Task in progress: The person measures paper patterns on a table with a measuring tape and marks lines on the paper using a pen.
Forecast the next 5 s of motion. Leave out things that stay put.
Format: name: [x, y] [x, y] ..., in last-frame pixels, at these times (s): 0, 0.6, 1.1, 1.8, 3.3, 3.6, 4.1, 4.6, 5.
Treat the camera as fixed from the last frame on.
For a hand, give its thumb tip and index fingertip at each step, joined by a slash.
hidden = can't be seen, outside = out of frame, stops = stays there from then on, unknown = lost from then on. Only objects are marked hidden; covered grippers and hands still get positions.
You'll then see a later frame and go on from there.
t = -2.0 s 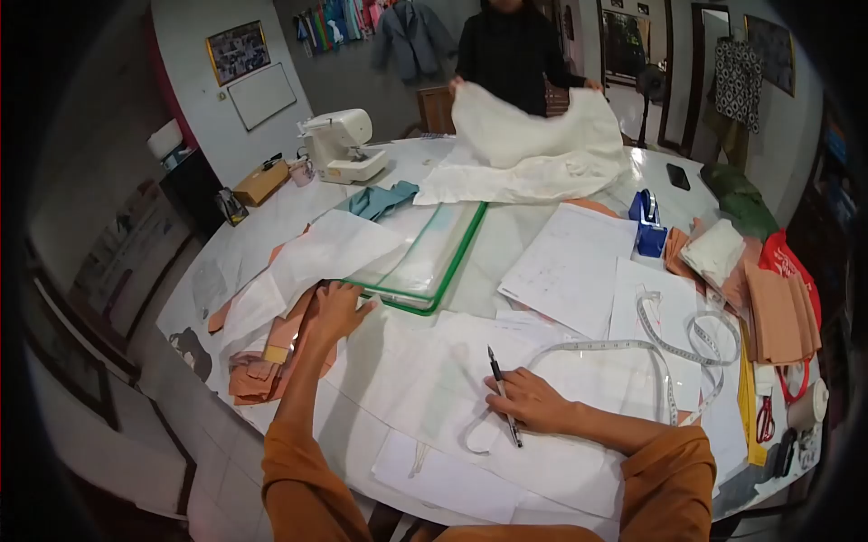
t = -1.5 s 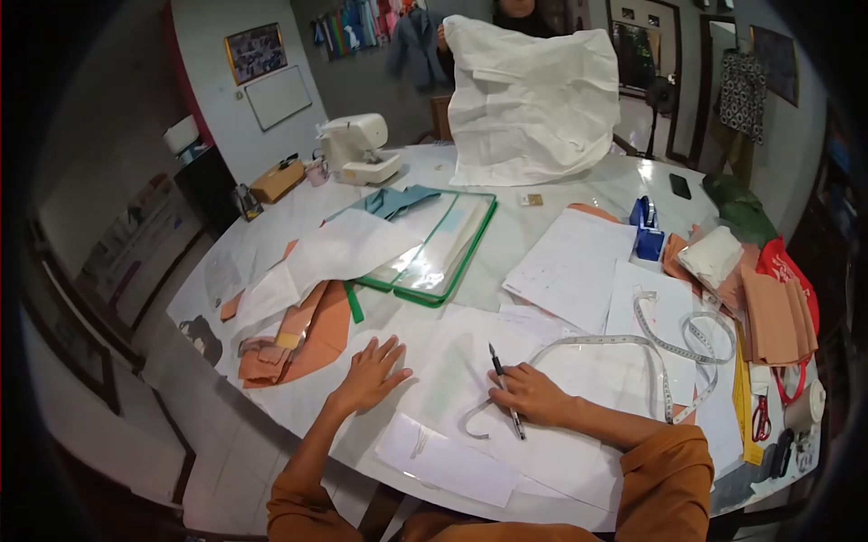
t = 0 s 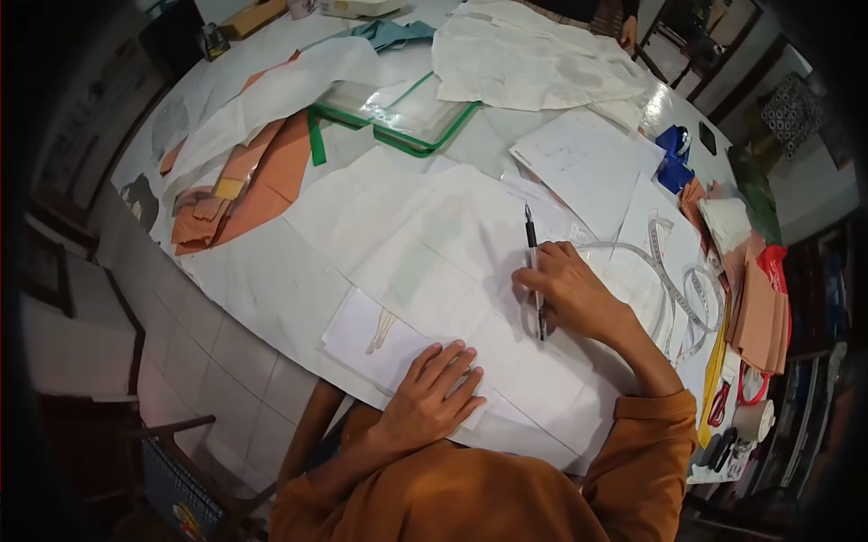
black and clear pen: [536, 271] [545, 291] [517, 328] [518, 281] [545, 264] [574, 219] [579, 216] stops
white measuring tape: [651, 263] [646, 284] [651, 280] [636, 247] [622, 244] [640, 256] [650, 254] [638, 252] [635, 243]
large translucent white pattern paper: [468, 291] [468, 291] [458, 282] [468, 271] stops
left hand: [477, 399]/[475, 373] [474, 384]/[484, 367] [473, 368]/[477, 351] [483, 392]/[489, 366] [484, 403]/[472, 355] [481, 404]/[473, 357] [476, 400]/[471, 359] stops
right hand: [544, 303]/[524, 283] [540, 317]/[524, 302] [518, 358]/[489, 340] [503, 301]/[510, 294] [529, 292]/[532, 282] [554, 244]/[559, 233] [560, 236]/[560, 224] stops

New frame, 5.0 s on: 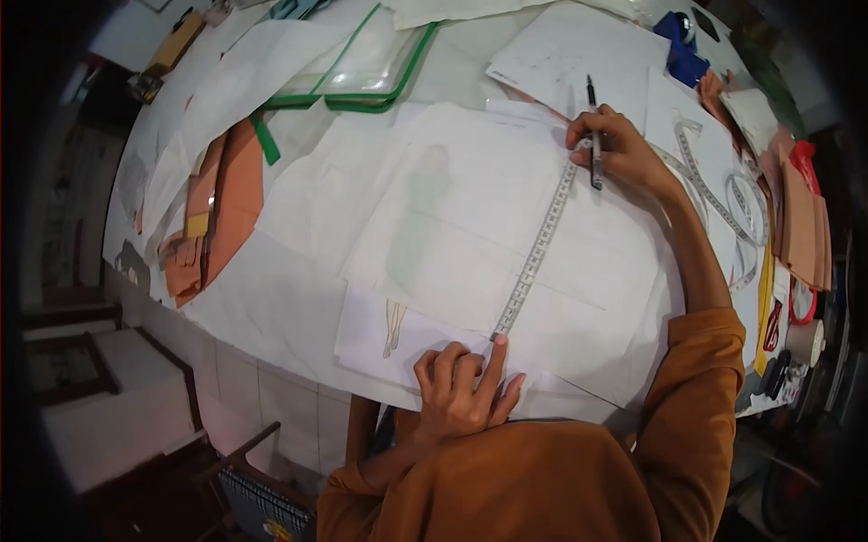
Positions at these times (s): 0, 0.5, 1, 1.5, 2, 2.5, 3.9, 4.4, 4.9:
black and clear pen: [594, 133] [594, 132] [591, 131] [593, 131] [594, 130] [581, 124] [635, 128] [611, 194] [611, 195]
white measuring tape: [671, 161] [681, 163] [688, 166] [679, 165] [676, 163] [706, 186] [699, 175] [666, 149] [660, 150]
left hand: [514, 377]/[504, 339] [512, 377]/[505, 340] [511, 377]/[502, 340] [513, 374]/[501, 339] [518, 378]/[502, 339] [522, 346]/[529, 323] [542, 256]/[545, 209] [544, 260]/[550, 223] [516, 307]/[547, 223]
right hand: [576, 161]/[575, 146] [572, 165]/[571, 147] [585, 165]/[570, 144] [577, 158]/[574, 143] [581, 162]/[580, 147] [575, 171]/[567, 152] [602, 134]/[604, 127] [581, 206]/[581, 187] [579, 207]/[579, 188]

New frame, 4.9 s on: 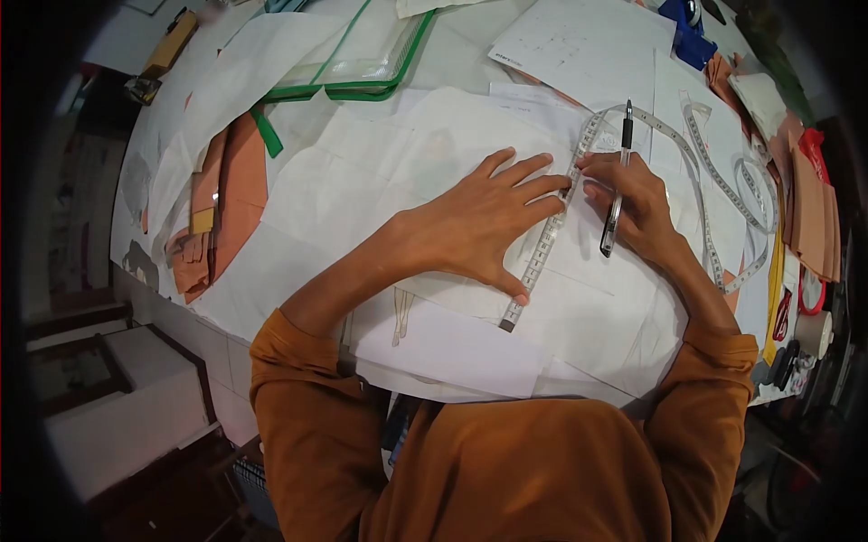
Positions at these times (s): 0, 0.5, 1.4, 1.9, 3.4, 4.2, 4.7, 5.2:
black and clear pen: [620, 179] [625, 177] [624, 178] [624, 178] [714, 230] [816, 396] [813, 409] [816, 408]
white measuring tape: [670, 133] [679, 125] [662, 120] [658, 119] [640, 106] [703, 131] [708, 133] [709, 135]
right hand: [588, 191]/[587, 172] [598, 186]/[597, 171] [600, 188]/[594, 174] [600, 186]/[596, 176] [702, 242]/[701, 145] [771, 494]/[761, 500] [774, 509]/[756, 507] [742, 534]/[763, 518]

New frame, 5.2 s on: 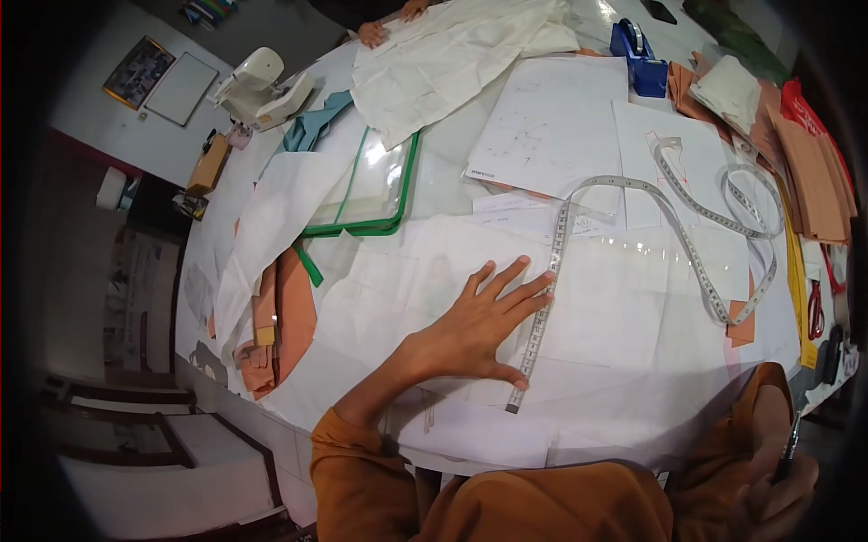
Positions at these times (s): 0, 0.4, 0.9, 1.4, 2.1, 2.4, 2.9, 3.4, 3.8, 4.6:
black and clear pen: [788, 447] [807, 437] [785, 442] [807, 418] [610, 287] [563, 338] [495, 358] [403, 336] [407, 316] [388, 306]
white measuring tape: [651, 188] [651, 190] [643, 191] [634, 191] [594, 208] [583, 218] [522, 240] [504, 297] [524, 278] [444, 289]
large translucent white pattern paper: [454, 275] [454, 275] [454, 275] [454, 275] [454, 275] [454, 275] [454, 275] [454, 275] [478, 314] [493, 316]
right hand: outside outside outside outside/[760, 513] [612, 296]/[616, 284] [559, 337]/[555, 329] [509, 370]/[493, 357] [410, 354]/[408, 339] [417, 333]/[408, 320] [398, 327]/[392, 311]

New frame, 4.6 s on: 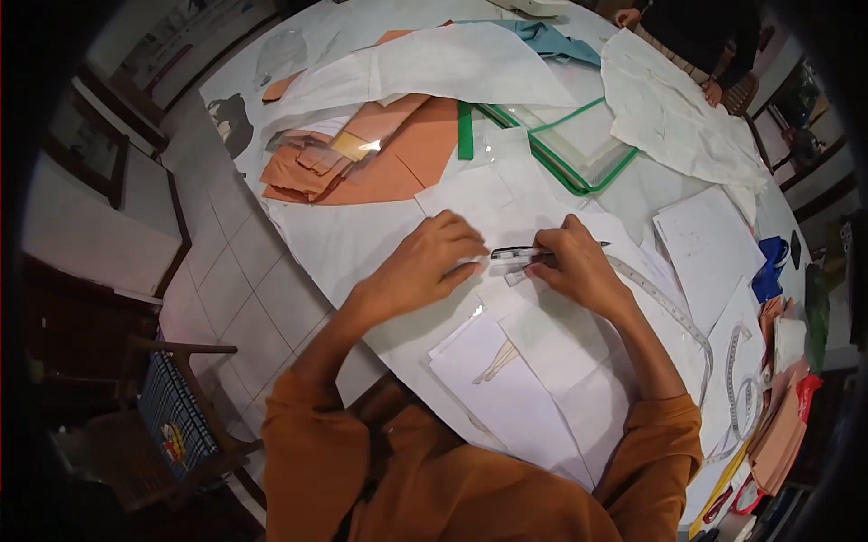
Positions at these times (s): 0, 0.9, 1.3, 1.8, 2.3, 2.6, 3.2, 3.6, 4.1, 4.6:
black and clear pen: [542, 249] [515, 267] [541, 249] [625, 477] [608, 536] [601, 537] [570, 415] [525, 289] [535, 262] [530, 275]
white measuring tape: [671, 309] [676, 320] [715, 347] [735, 408] [707, 474] [696, 486] [699, 469] [624, 307] [601, 264] [604, 262]
left hand: [471, 273]/[482, 253] [494, 350]/[491, 303] [494, 351]/[494, 305] [493, 351]/[495, 304] [491, 351]/[491, 304] [488, 348]/[487, 301] stops
right hand: [534, 273]/[540, 256] [509, 291]/[513, 274] [529, 276]/[537, 258] [622, 476]/[611, 443] outside/[624, 517] outside/[620, 523] outside [515, 297]/[513, 279] [517, 293]/[527, 263] [520, 296]/[526, 274]

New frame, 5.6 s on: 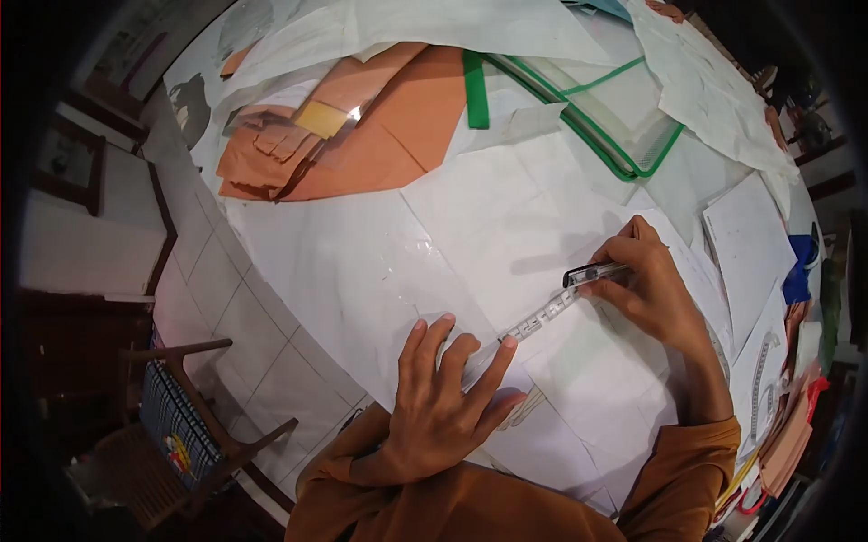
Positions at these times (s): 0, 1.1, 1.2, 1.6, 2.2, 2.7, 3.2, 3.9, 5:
black and clear pen: [608, 270] [679, 204] [678, 200] [675, 198] [681, 197] stops
white measuring tape: [559, 304] [749, 292] [749, 296] [751, 298] [710, 273] [717, 272] [739, 292] [733, 281] [750, 307]
right hand: [585, 293]/[596, 269] [673, 218]/[670, 208] [669, 218]/[668, 205] [665, 216]/[667, 204] [668, 213]/[671, 205] stops

